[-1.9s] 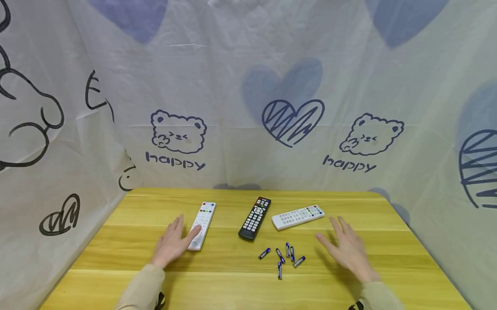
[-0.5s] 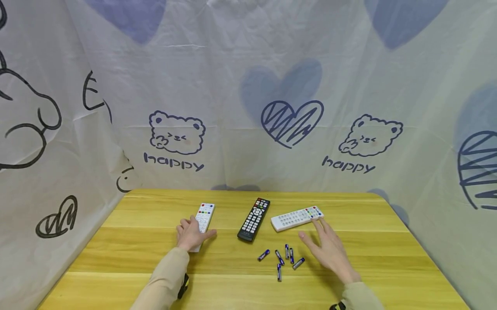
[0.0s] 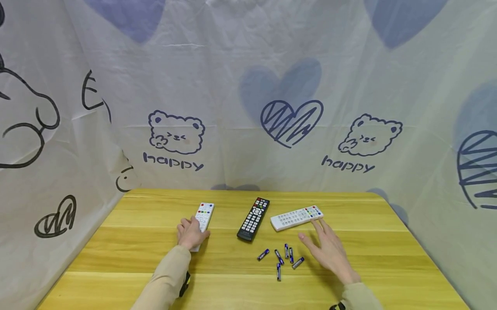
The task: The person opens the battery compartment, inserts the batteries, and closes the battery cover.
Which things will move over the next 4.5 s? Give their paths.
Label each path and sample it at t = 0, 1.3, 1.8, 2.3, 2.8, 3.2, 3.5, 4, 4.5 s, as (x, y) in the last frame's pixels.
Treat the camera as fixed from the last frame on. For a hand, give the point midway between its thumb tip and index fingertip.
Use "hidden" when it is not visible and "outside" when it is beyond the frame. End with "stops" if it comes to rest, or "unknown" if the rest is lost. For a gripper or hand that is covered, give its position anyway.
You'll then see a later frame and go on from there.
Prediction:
white remote control: (201, 226) (209, 223) (217, 225) (227, 226) (237, 229) (242, 232) stops
white battery cover: hidden hidden (223, 243) (233, 243) (242, 248) (246, 250) stops
left hand: (202, 221) (211, 214) (216, 216) (225, 219) (233, 218) (238, 218) stops

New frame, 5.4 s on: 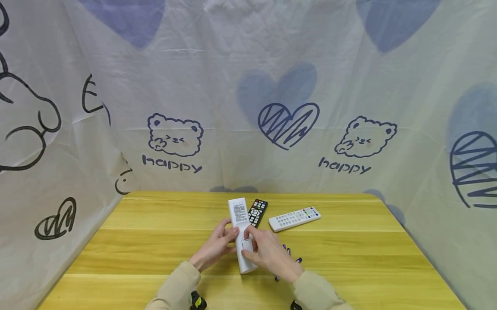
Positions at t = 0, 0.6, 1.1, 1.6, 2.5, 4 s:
white remote control: (242, 234) (240, 235) (238, 235) (237, 233) (227, 231) (226, 236)
white battery cover: (248, 247) (249, 246) (253, 245) (267, 241) (301, 229) (318, 238)
left hand: (238, 220) (237, 222) (234, 222) (232, 220) (222, 218) (220, 220)
right hand: (243, 242) (245, 242) (248, 241) (262, 235) (293, 223) (313, 233)

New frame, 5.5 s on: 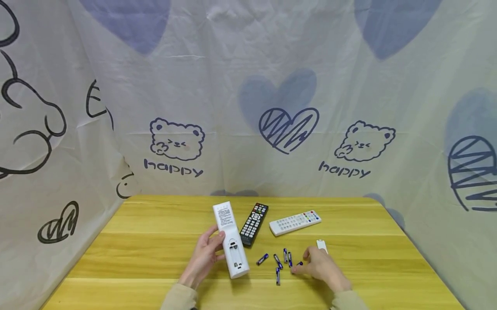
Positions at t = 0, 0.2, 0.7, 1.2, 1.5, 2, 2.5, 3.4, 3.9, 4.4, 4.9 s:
white remote control: (231, 239) (231, 239) (234, 240) (235, 241) (235, 241) (236, 241) (237, 242) (240, 243) stops
blue and silver battery: (297, 266) (297, 266) (297, 266) (298, 266) (299, 264) (295, 256) (288, 249) (276, 247) (267, 252) (257, 252) (250, 255)
left hand: (225, 224) (226, 225) (228, 225) (229, 226) (229, 226) (230, 226) (231, 226) (235, 228) stops
right hand: (294, 259) (293, 261) (293, 262) (292, 263) (293, 263) (288, 252) (284, 242) (269, 243) (261, 245) (257, 244) (250, 246)

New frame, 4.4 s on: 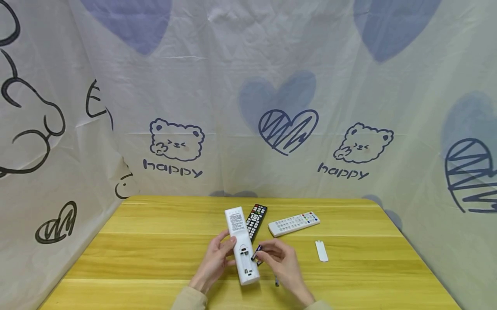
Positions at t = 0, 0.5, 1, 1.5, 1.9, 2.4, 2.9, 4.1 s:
blue and silver battery: (256, 253) (249, 256) (247, 258) (246, 258) (245, 256) (246, 259) hidden (243, 260)
right hand: (256, 245) (249, 247) (245, 249) (242, 252) (243, 250) (242, 253) (243, 254) (259, 248)

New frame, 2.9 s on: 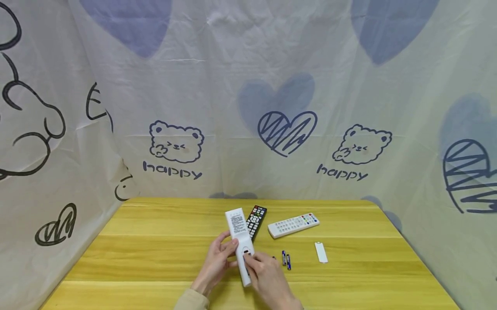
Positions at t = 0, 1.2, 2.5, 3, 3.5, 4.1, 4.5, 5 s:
blue and silver battery: hidden hidden (276, 275) (274, 267) (268, 258) (256, 256) (251, 259) (249, 264)
right hand: (243, 255) (259, 249) (272, 272) (269, 264) (260, 252) (256, 252) (252, 258) (249, 264)

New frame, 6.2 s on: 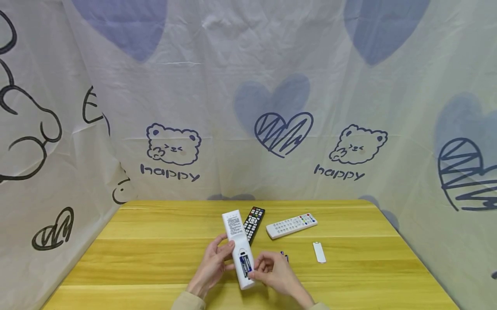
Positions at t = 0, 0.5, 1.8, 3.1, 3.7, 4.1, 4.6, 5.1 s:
white battery cover: (319, 252) (319, 252) (319, 252) (319, 252) (318, 251) (318, 253) (311, 253) (297, 251)
right hand: (250, 267) (250, 268) (262, 254) (310, 239) (310, 239) (311, 239) (306, 237) (293, 235)

